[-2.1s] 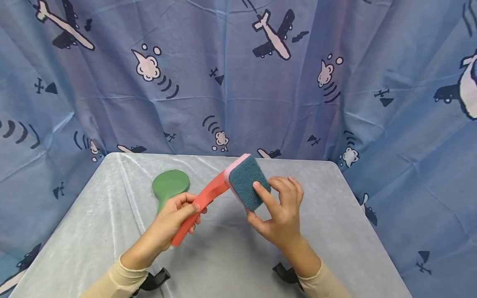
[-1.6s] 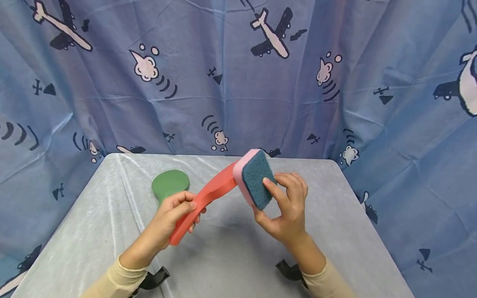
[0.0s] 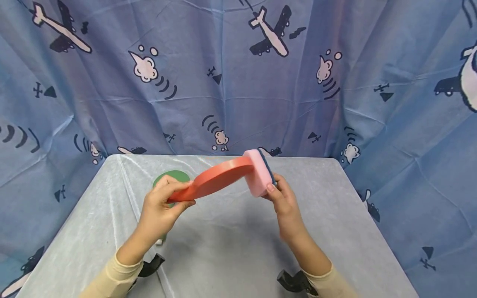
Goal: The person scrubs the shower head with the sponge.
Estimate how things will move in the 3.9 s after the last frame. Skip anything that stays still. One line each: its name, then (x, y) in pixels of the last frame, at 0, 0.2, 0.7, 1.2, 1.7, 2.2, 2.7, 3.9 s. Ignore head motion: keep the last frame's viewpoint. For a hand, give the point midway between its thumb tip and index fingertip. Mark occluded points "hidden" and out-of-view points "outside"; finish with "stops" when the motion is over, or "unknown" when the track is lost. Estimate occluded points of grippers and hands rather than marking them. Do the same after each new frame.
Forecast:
orange-red shower head: (209, 182) (209, 185) (208, 187) (208, 187) (208, 188) (205, 192) stops
pink and teal sponge: (259, 172) (262, 170) (260, 171) (261, 169) (263, 169) (255, 175) (244, 184) (237, 184)
right hand: (273, 181) (276, 179) (274, 178) (275, 177) (273, 179) (263, 188) (254, 197) (248, 198)

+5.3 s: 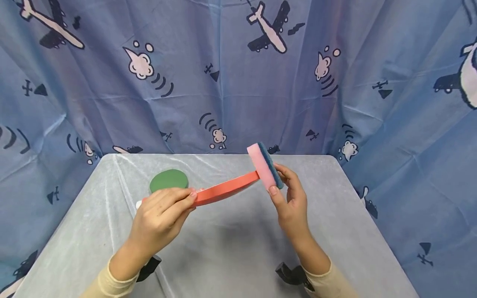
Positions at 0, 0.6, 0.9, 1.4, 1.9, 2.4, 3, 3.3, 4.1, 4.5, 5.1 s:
orange-red shower head: (212, 194) (216, 184) (219, 187) (214, 187) (212, 184) (204, 190) (224, 176) (212, 194) (216, 193) stops
pink and teal sponge: (265, 166) (269, 165) (270, 164) (266, 173) (251, 180) (232, 188) (219, 198) (246, 176) (244, 177) (242, 179) (250, 175)
left hand: (205, 200) (203, 201) (202, 202) (198, 198) (205, 201) (210, 201) (213, 207) (217, 211) stops
right hand: (280, 177) (283, 176) (285, 175) (279, 190) (265, 197) (251, 201) (241, 208) (260, 191) (257, 193) (256, 195) (263, 189)

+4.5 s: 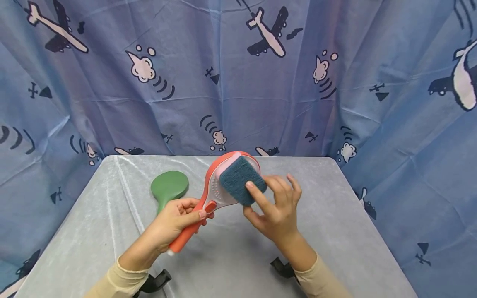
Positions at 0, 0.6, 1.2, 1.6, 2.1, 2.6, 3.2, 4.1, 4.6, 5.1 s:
orange-red shower head: (217, 194) (218, 193) (216, 192) (217, 193) (217, 193) (213, 189) (213, 187) (210, 183) (206, 180) (206, 176)
pink and teal sponge: (241, 179) (249, 174) (247, 178) (253, 174) (263, 170) (255, 173) (260, 171) (241, 188) stops
left hand: (217, 211) (218, 212) (215, 210) (217, 213) (216, 212) (213, 209) (214, 208) (213, 204) (211, 201) (211, 198)
right hand: (255, 194) (262, 189) (262, 191) (261, 188) (268, 185) (262, 188) (266, 185) (257, 195) stops

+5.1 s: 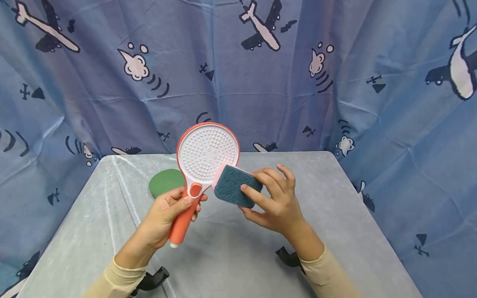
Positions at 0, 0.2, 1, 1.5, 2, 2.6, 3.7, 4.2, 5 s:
orange-red shower head: (201, 174) (202, 176) (198, 189) (197, 195) (197, 193) (186, 176) (205, 177) (203, 176) (204, 173)
pink and teal sponge: (238, 185) (240, 181) (226, 190) (226, 190) (224, 187) (228, 185) (258, 164) (256, 164) (271, 156)
left hand: (207, 196) (208, 197) (204, 195) (200, 196) (194, 189) (179, 178) (195, 189) (194, 188) (190, 185)
right hand: (253, 193) (254, 191) (240, 198) (241, 198) (237, 198) (237, 195) (261, 176) (259, 177) (281, 164)

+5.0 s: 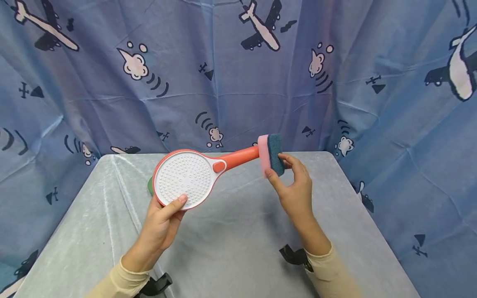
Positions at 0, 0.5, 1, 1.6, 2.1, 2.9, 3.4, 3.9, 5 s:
orange-red shower head: (203, 172) (201, 172) (200, 174) (201, 182) (203, 187) (207, 188) (202, 183) (200, 177) (207, 180)
pink and teal sponge: (271, 156) (271, 155) (268, 157) (240, 173) (232, 181) (251, 169) (264, 159) (267, 160) (275, 155)
left hand: (189, 184) (189, 184) (188, 184) (194, 191) (198, 194) (194, 194) (184, 197) (180, 194) (183, 180)
right hand: (280, 163) (284, 162) (279, 164) (250, 183) (245, 189) (259, 178) (278, 164) (283, 164) (290, 161)

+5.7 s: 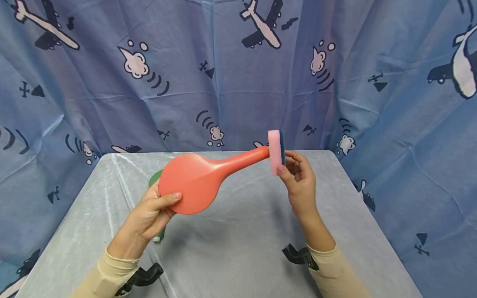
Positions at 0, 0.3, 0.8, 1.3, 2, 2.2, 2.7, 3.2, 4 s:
orange-red shower head: (208, 175) (209, 174) (210, 173) (209, 175) (210, 175) (209, 176) (208, 178) (206, 182) (207, 189)
pink and teal sponge: (277, 152) (269, 157) (255, 162) (252, 166) (248, 169) (258, 163) (252, 167) (252, 168) (257, 166)
left hand: (190, 182) (190, 180) (190, 179) (192, 182) (195, 186) (197, 188) (197, 193) (196, 194) (196, 199)
right hand: (289, 161) (273, 170) (262, 176) (260, 178) (259, 179) (262, 175) (257, 178) (258, 178) (265, 174)

